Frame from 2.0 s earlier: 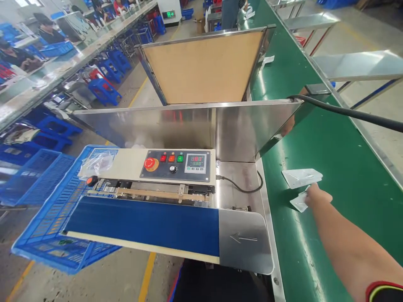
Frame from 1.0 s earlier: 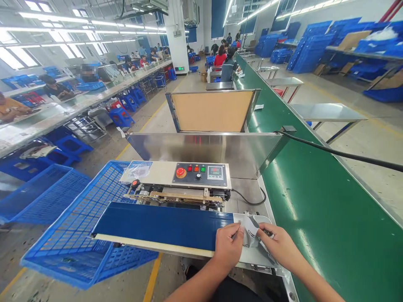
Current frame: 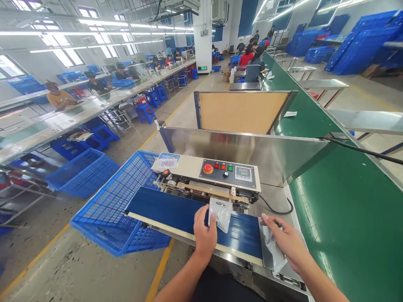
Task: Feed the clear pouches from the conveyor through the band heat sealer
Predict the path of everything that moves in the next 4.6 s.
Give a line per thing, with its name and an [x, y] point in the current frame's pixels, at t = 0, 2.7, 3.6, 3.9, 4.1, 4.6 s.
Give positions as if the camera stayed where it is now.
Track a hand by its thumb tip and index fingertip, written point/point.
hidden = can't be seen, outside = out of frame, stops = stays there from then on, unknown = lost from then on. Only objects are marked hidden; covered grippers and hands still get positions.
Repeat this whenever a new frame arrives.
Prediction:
clear plastic pouch: [275, 250] [139, 194] hidden hidden hidden hidden
small strip of white tape: [161, 125] [162, 141] [163, 205] [169, 211] [169, 213] [170, 207]
left hand: [218, 214]/[218, 211] [153, 138]/[159, 139] [162, 207]/[170, 206] [167, 209]/[169, 214] [167, 210]/[169, 216] [171, 205]/[171, 212]
right hand: [260, 214]/[260, 222] [218, 227]/[224, 230] [161, 208]/[165, 218] [167, 212]/[167, 221] [170, 214]/[168, 220] [168, 211]/[166, 220]

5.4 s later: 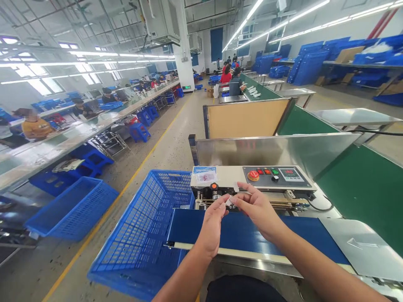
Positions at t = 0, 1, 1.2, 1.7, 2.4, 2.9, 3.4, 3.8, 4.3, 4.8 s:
small strip of white tape: [230, 200] [160, 233] [158, 235] [159, 235] [156, 236] [159, 232] [159, 232] hidden hidden hidden
left hand: [225, 202]/[230, 196] [157, 231]/[162, 228] [153, 233]/[159, 230] [156, 234]/[163, 231] [154, 233]/[160, 232] [157, 230]/[162, 229] [157, 231]/[163, 228] [179, 202]/[178, 195] [204, 180]/[202, 165] [202, 179]/[201, 165]
right hand: [230, 197]/[234, 183] [190, 158]/[195, 150] [192, 157]/[196, 151] [188, 171]/[193, 164] [191, 176]/[193, 169] [192, 175]/[192, 170] unknown

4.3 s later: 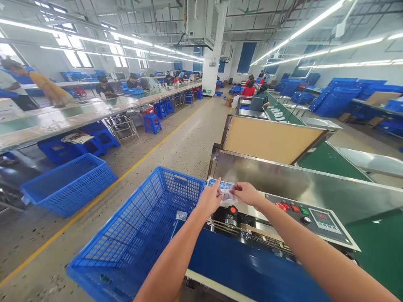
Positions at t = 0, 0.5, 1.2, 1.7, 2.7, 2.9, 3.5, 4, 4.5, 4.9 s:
small strip of white tape: hidden hidden hidden hidden [271, 233] [293, 247] [307, 261] [286, 260] [286, 269] [300, 280]
printed paper label: [227, 195] [226, 192] [227, 195] [231, 195] [277, 301] outside outside [291, 292] outside outside
left hand: [221, 196]/[221, 178] [220, 195]/[221, 179] [221, 196]/[222, 181] [220, 196]/[221, 181] [302, 291]/[258, 222] outside/[272, 232] [293, 299]/[262, 236] [295, 269]/[293, 259] [295, 288]/[309, 293] [313, 301]/outside
right hand: [229, 191]/[233, 194] [227, 200]/[228, 193] [230, 190]/[231, 192] [249, 188]/[250, 190] [316, 261]/[294, 255] [317, 260]/[293, 258] [310, 262]/[309, 276] [296, 268]/[285, 270] [295, 274]/[286, 275] [307, 285]/[304, 282]

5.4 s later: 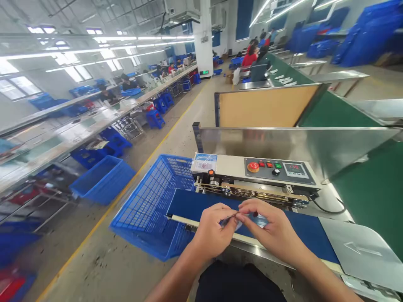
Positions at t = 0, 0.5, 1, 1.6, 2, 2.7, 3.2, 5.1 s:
printed paper label: [242, 221] [186, 277] [126, 277] [134, 254] [134, 254] [138, 250] [138, 252] hidden
left hand: [239, 216]/[244, 223] [188, 265]/[190, 283] [131, 270]/[130, 282] [135, 249]/[136, 259] [137, 248]/[135, 258] [138, 247]/[139, 245] [142, 248]/[145, 246] unknown
right hand: [240, 215]/[239, 212] [185, 260]/[191, 264] [118, 271]/[133, 270] [129, 247]/[140, 247] [130, 245]/[140, 246] [132, 245]/[144, 244] [137, 242]/[150, 244] outside

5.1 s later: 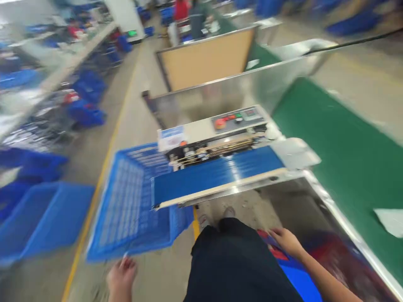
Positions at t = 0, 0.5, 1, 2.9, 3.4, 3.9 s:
clear plastic pouch: [390, 221] [390, 221] [391, 196] [249, 155] [221, 168] hidden
right hand: [272, 230]/[272, 235] outside outside unknown

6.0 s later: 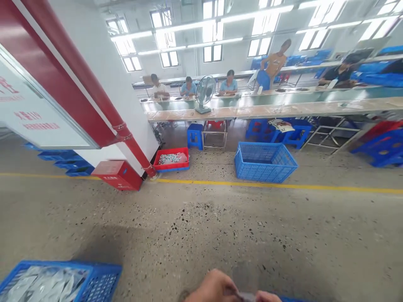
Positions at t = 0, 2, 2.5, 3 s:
printed paper label: [247, 297] hidden [221, 145] [220, 156]
left hand: [242, 300]/[242, 297] [207, 143]/[208, 142] [222, 141]/[222, 142] [221, 153]/[218, 156]

